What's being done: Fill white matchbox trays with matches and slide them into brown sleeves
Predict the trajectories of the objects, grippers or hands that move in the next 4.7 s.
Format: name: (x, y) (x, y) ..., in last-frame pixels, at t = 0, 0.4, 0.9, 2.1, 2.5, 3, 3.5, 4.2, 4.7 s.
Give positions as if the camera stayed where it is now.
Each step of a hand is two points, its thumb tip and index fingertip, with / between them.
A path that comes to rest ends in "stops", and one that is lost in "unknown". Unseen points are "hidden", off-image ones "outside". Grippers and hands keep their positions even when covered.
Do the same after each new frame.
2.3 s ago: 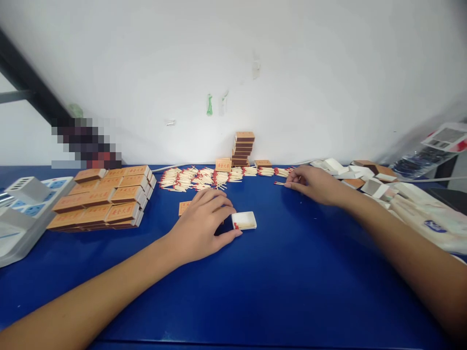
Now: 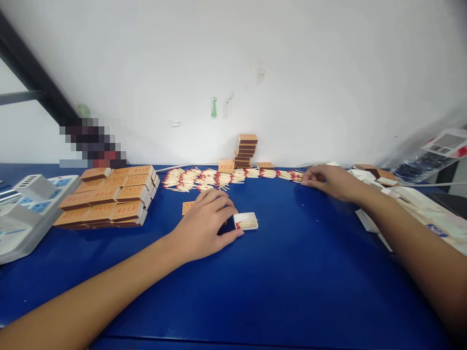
red-tipped match: (298, 182) (276, 187) hidden hidden hidden hidden hidden hidden hidden
small bunch of matches: hidden hidden hidden hidden hidden (298, 180) (264, 205) (267, 208) (249, 219)
right hand: (299, 181)/(305, 184) (278, 186)/(286, 191) (272, 190)/(276, 195) (256, 215)/(254, 220) (289, 180)/(289, 182) (301, 178)/(306, 182) (270, 202)/(274, 207) (272, 205)/(277, 211) (261, 215)/(263, 220)

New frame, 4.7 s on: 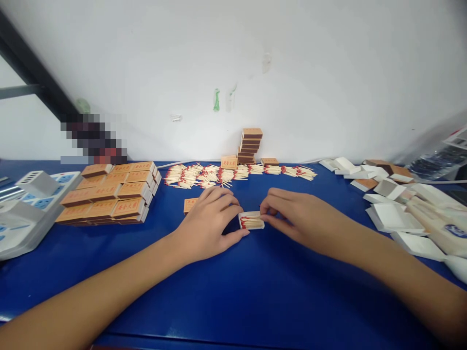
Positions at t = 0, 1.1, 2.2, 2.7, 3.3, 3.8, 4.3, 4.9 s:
red-tipped match: hidden (303, 178) (252, 214) hidden hidden hidden hidden hidden
red-tipped match: hidden hidden hidden (288, 175) (287, 176) (247, 211) hidden hidden
right hand: (265, 213)/(267, 218) (308, 179)/(311, 181) (261, 210)/(264, 214) (292, 178)/(296, 180) (290, 177)/(298, 181) (258, 211)/(259, 215) (298, 174)/(297, 175) (309, 177)/(309, 180)

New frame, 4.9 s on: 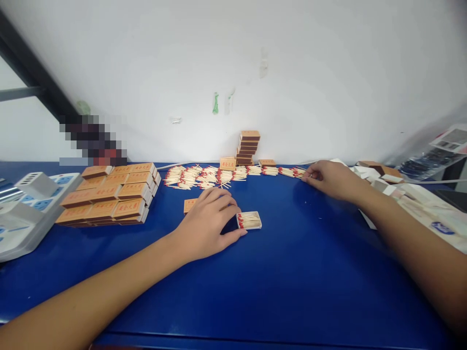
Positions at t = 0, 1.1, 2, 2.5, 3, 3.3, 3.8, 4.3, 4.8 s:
red-tipped match: (298, 177) (279, 182) hidden hidden hidden hidden hidden hidden hidden
red-tipped match: hidden hidden hidden (285, 179) (252, 217) hidden hidden hidden hidden
right hand: (306, 178)/(306, 181) (289, 182)/(289, 187) (284, 180)/(286, 184) (291, 178)/(298, 183) (261, 215)/(264, 221) (274, 187)/(276, 191) (289, 177)/(288, 178) (290, 176)/(289, 177) (289, 177)/(293, 181)

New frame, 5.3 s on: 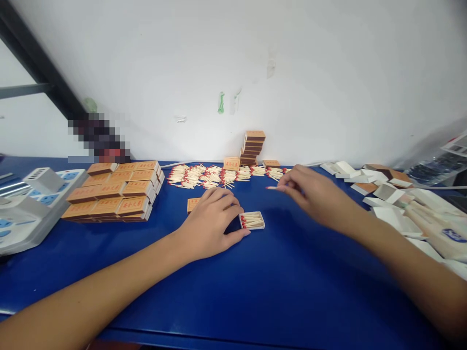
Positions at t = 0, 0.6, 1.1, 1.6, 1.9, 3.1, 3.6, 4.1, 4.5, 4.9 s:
red-tipped match: hidden hidden (273, 177) (273, 182) (253, 210) hidden hidden hidden hidden hidden
red-tipped match: hidden hidden hidden hidden hidden (268, 182) (268, 187) (249, 215) hidden hidden
right hand: (281, 186)/(282, 190) (275, 185)/(276, 188) (280, 179)/(280, 181) (280, 181)/(282, 186) (263, 207)/(263, 213) (273, 184)/(272, 186) (273, 185)/(276, 190) (259, 212)/(259, 219) (275, 181)/(277, 181) (276, 179)/(277, 180)

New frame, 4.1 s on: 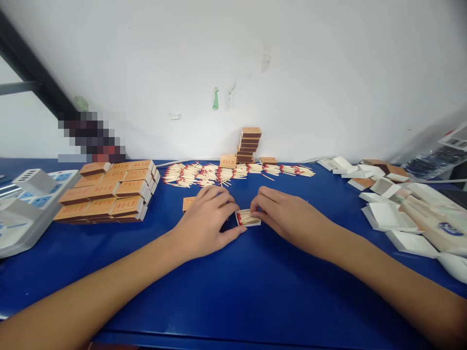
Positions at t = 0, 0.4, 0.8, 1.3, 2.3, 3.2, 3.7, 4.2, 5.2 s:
small bunch of matches: (268, 176) (268, 176) (266, 176) (265, 176) (261, 187) (263, 193) (260, 193) (250, 217) hidden
right hand: (256, 211)/(256, 218) (272, 179)/(274, 179) (273, 176)/(274, 178) (271, 178)/(271, 180) (272, 185)/(273, 185) (268, 189)/(262, 188) (268, 191)/(271, 196) (259, 215)/(259, 221) (275, 177)/(277, 180)

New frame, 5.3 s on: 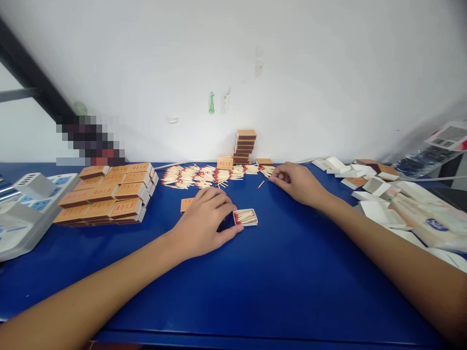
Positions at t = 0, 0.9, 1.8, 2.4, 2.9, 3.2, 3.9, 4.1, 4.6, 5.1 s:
white matchbox tray: (245, 218) (245, 218) (252, 232) (251, 231) (252, 231) (252, 232) (250, 233) (247, 224) stops
red-tipped match: (261, 184) (261, 184) (255, 197) (250, 206) (247, 215) (247, 213) (254, 215) (253, 209) (243, 220) hidden
red-tipped match: (266, 175) (246, 217) (246, 217) (246, 217) (246, 217) (246, 217) hidden hidden hidden hidden
left hand: (243, 226)/(239, 213) (243, 227)/(240, 212) (248, 242)/(245, 227) (248, 242)/(246, 226) (248, 242)/(247, 224) (247, 242)/(246, 225) (245, 241)/(243, 227) (244, 233)/(239, 222) stops
right hand: (271, 178)/(274, 180) (272, 178)/(275, 182) (257, 191)/(256, 194) (253, 203)/(253, 205) (250, 202)/(245, 209) (253, 209)/(241, 213) (258, 210)/(260, 215) (258, 205)/(263, 213) (250, 217)/(252, 222) (273, 185)/(276, 188)

